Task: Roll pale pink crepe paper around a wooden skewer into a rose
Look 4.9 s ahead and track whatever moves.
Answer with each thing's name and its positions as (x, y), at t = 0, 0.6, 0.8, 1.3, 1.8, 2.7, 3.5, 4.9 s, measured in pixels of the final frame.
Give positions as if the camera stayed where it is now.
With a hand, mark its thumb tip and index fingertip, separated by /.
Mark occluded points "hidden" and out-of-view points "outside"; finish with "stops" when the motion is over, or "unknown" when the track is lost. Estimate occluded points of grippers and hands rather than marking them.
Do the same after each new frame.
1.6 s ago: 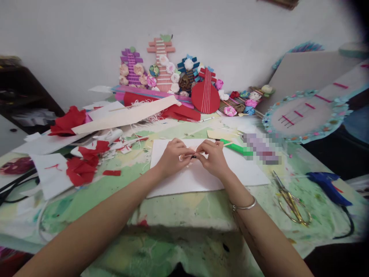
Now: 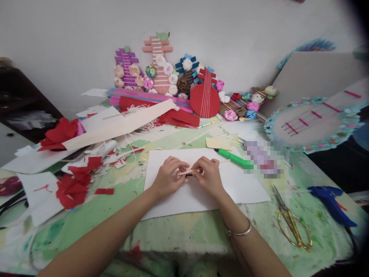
pale pink crepe paper rose: (189, 172) (189, 169) (189, 170) (187, 174) (183, 174) (179, 172) (181, 174) (181, 175)
wooden skewer: (204, 167) (205, 169) (203, 169) (204, 169) (206, 166) (205, 165) (205, 165) (214, 166)
left hand: (185, 174)/(189, 169) (185, 172)/(187, 172) (185, 173)/(187, 172) (186, 173)/(186, 172) (187, 163)/(184, 160) (182, 160)/(177, 160) (184, 162)/(181, 162) (184, 163)/(180, 167)
right hand: (192, 169)/(194, 172) (191, 170)/(193, 172) (191, 171)/(193, 173) (191, 168)/(194, 172) (191, 166)/(186, 167) (190, 168)/(184, 168) (189, 167)/(186, 167) (209, 165)/(205, 166)

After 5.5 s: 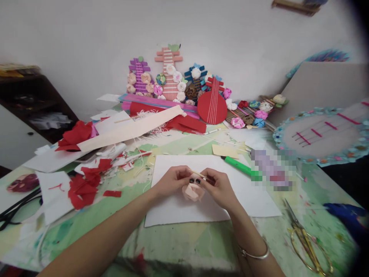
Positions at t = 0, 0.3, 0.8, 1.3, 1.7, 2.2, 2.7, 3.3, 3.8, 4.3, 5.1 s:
pale pink crepe paper rose: (194, 190) (197, 194) (194, 191) (192, 191) (191, 195) (190, 193) (189, 193) (189, 192) (189, 191) (189, 189) (191, 174)
wooden skewer: (214, 183) (215, 185) (214, 184) (211, 177) (211, 177) (212, 177) (214, 177) (212, 175) (212, 176) (213, 177) (214, 174)
left hand: (197, 180)/(195, 181) (197, 190)/(196, 185) (195, 185)/(196, 183) (192, 181)/(193, 179) (193, 184)/(195, 183) (190, 172)/(184, 186) (190, 175)/(190, 183) (190, 180)/(196, 178) (190, 181)/(196, 178) (190, 179)/(196, 176) (192, 177)/(193, 178)
right hand: (198, 179)/(200, 183) (199, 182)/(202, 186) (200, 181)/(201, 185) (201, 178)/(193, 174) (201, 178)/(191, 174) (200, 177)/(192, 175) (202, 176)/(194, 175) (199, 176)/(198, 180) (198, 178)/(199, 179) (197, 177)/(201, 181) (196, 178)/(202, 180)

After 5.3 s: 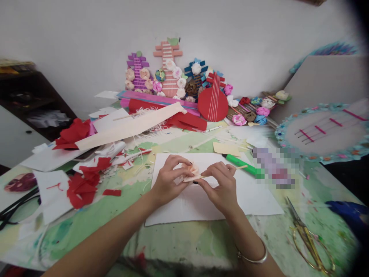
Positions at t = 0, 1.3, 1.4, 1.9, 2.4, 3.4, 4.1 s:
pale pink crepe paper rose: (192, 172) (193, 174) (193, 174) (193, 178) (193, 187) (191, 183) (187, 181)
wooden skewer: (216, 173) (217, 175) (216, 175) (213, 175) (213, 177) (217, 179) (214, 182)
left hand: (192, 177)/(195, 177) (188, 179)/(188, 182) (188, 179)/(187, 182) (191, 181)/(193, 181) (190, 187)/(192, 186) (193, 195)/(193, 177) (187, 173)/(187, 172)

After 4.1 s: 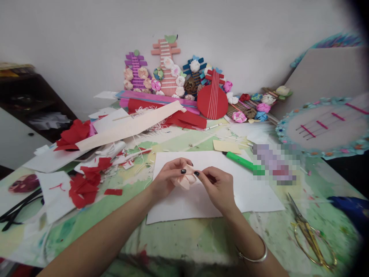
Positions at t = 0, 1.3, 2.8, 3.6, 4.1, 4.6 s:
pale pink crepe paper rose: (187, 179) (187, 185) (185, 183) (186, 185) (187, 184) (189, 187)
left hand: (187, 171)/(186, 170) (192, 173)/(193, 171) (192, 172)/(189, 177) (191, 174)/(191, 177) (192, 174)/(193, 175) (194, 175)/(195, 174)
right hand: (198, 172)/(201, 180) (199, 174)/(196, 175) (202, 175)/(195, 172) (201, 176)/(197, 175) (204, 174)/(195, 165) (199, 177)/(197, 177)

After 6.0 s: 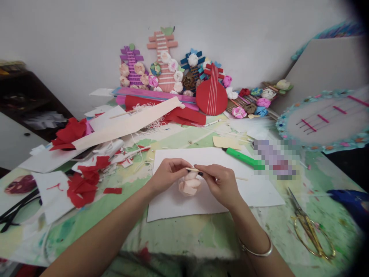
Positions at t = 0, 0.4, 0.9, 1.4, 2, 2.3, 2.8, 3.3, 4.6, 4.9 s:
pale pink crepe paper rose: (189, 184) (189, 187) (190, 184) (191, 183) (190, 181) (191, 180) (192, 181) (192, 170) (192, 165) (191, 165)
wooden skewer: (217, 174) (217, 174) (215, 169) (215, 169) (215, 169) (214, 169) (217, 167) (217, 168) (221, 168) (222, 168)
right hand: (205, 172)/(195, 167) (206, 173)/(193, 166) (202, 170)/(195, 169) (200, 171)/(194, 168) (198, 171)/(195, 165) (198, 171)/(198, 167) (201, 171)/(204, 173) (196, 171)/(200, 173) stops

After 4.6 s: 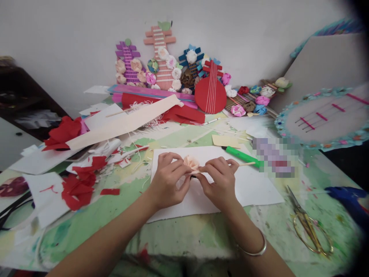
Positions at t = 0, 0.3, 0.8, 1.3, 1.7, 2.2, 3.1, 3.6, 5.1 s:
pale pink crepe paper rose: (191, 165) (191, 164) (192, 164) (191, 162) (193, 163) (191, 163) (192, 177) stops
wooden skewer: (221, 168) (222, 167) (220, 166) (222, 166) (223, 167) (223, 166) (220, 165) (214, 163) (198, 153)

